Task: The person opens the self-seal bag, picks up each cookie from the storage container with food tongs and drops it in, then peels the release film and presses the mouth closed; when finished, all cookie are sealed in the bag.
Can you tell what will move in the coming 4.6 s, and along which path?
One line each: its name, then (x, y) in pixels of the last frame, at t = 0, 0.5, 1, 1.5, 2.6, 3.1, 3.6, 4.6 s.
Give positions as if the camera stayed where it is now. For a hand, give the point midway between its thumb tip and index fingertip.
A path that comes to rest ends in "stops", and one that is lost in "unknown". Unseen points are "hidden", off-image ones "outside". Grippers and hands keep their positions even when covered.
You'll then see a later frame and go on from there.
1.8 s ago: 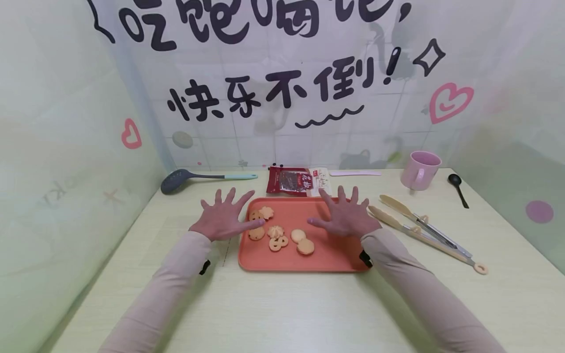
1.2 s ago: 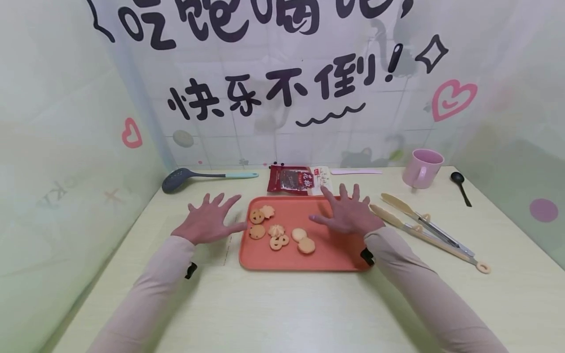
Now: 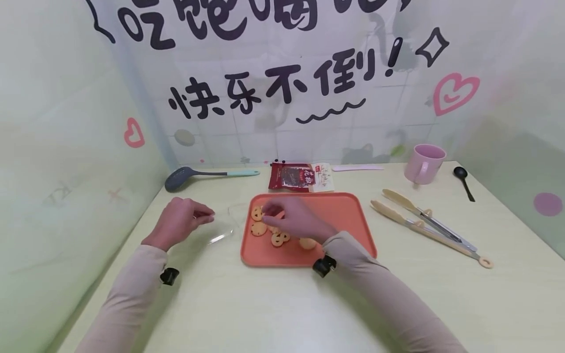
clear plastic self-seal bag: (221, 226) (221, 225) (228, 221) (232, 214) (234, 218) (214, 228) stops
beige-tipped metal food tongs: (428, 226) (428, 226) (428, 226) (428, 226) (428, 226) (426, 223) (423, 220) (379, 218)
left hand: (213, 219) (227, 217) (226, 208) (222, 209) (221, 212) (203, 223) stops
right hand: (261, 219) (231, 216) (247, 215) (253, 218) (269, 214) (359, 207) (420, 216) (374, 221)

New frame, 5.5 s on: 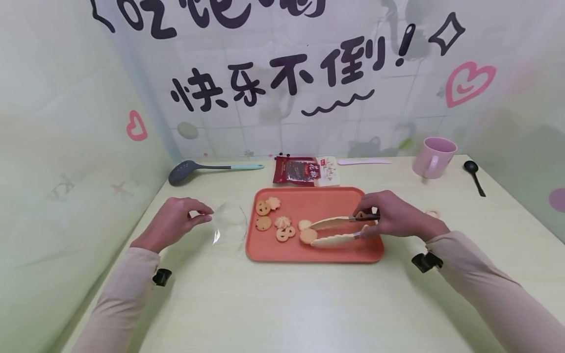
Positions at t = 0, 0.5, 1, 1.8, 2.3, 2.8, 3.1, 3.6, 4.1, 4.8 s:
beige-tipped metal food tongs: (362, 227) (309, 217) (270, 219) (249, 222) (250, 224) (291, 216) (320, 211) (329, 214) (319, 212) (265, 223)
round golden cookie: (308, 235) (255, 225) (222, 224) (209, 228) (202, 236) stops
swirled butter cookie: (282, 223) (282, 223) (282, 223) (282, 223) (282, 223) (282, 223) (282, 223) (282, 223) (270, 214) (219, 228)
right hand: (356, 231) (300, 222) (262, 226) (241, 229) (241, 230) (278, 221) (310, 215) (321, 219) (308, 218) (254, 226)

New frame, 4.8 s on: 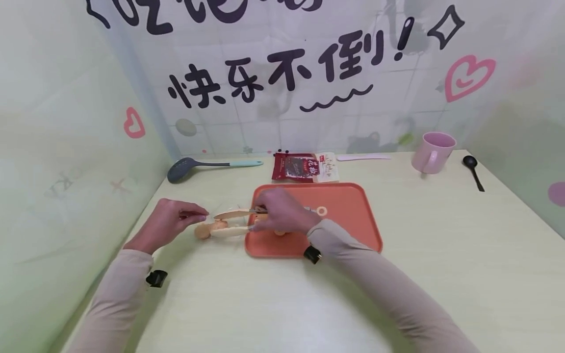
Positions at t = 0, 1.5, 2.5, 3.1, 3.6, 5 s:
beige-tipped metal food tongs: (263, 220) (245, 222) (335, 211) (334, 212) (311, 209) (263, 220)
swirled butter cookie: (218, 225) (203, 229) (198, 230) stops
pretzel-shaped cookie: (280, 232) (280, 232) (280, 232) (280, 227) (259, 220) (216, 231)
right hand: (253, 223) (236, 226) (324, 216) (323, 218) (298, 212) (254, 224)

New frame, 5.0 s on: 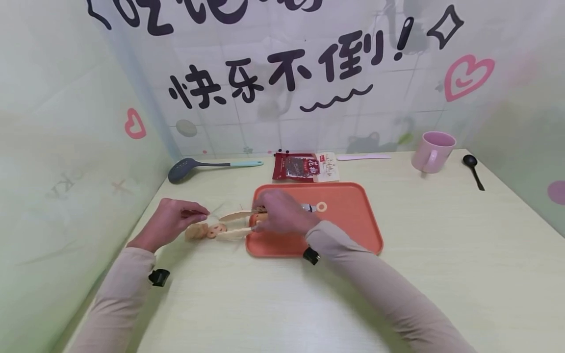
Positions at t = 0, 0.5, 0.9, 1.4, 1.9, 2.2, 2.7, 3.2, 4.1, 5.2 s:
beige-tipped metal food tongs: (264, 220) (309, 210) (313, 213) (306, 214) (308, 213) (311, 220) (304, 220) (288, 214) (270, 214) (317, 197)
round chocolate-chip cookie: (262, 219) (262, 219) (262, 219) (260, 221) (261, 245) (261, 245) (257, 240) (238, 225) (213, 230) (213, 230)
right hand: (255, 224) (296, 219) (305, 221) (300, 220) (300, 220) (302, 227) (294, 226) (277, 217) (259, 221) (311, 202)

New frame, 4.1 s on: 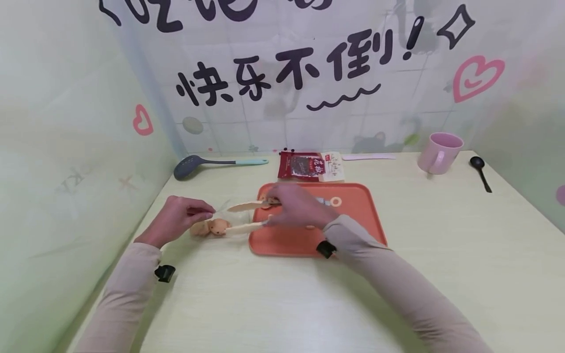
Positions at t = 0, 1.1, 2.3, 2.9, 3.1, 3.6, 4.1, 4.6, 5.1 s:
beige-tipped metal food tongs: (276, 212) (323, 196) (266, 215) (277, 212) (305, 204) (310, 203) (309, 203) (305, 204) (281, 213)
flower-shaped cookie: hidden (278, 198) (220, 219) (220, 224) stops
smiley-face cookie: (267, 202) (267, 202) (267, 202) (267, 202) (267, 202) (267, 202) (268, 204) (260, 205) (233, 217)
right hand: (266, 219) (318, 201) (260, 221) (269, 219) (294, 213) (304, 209) (304, 208) (299, 211) (271, 220)

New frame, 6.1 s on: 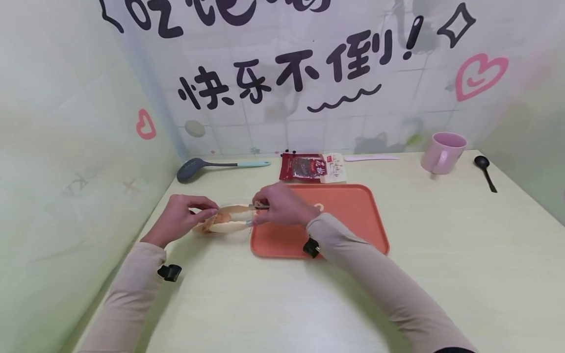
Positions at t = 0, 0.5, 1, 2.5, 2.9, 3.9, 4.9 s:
beige-tipped metal food tongs: (260, 214) (258, 215) (307, 207) (332, 224) (286, 229) (260, 224) (430, 213)
small pale round cookie: (310, 225) (310, 225) (310, 225) (279, 227) (236, 232) (213, 226) hidden
left hand: (217, 213) (212, 214) (213, 214) (208, 222) (207, 224) (207, 219) (232, 205)
right hand: (252, 219) (252, 220) (296, 214) (321, 230) (273, 233) (252, 232) (428, 218)

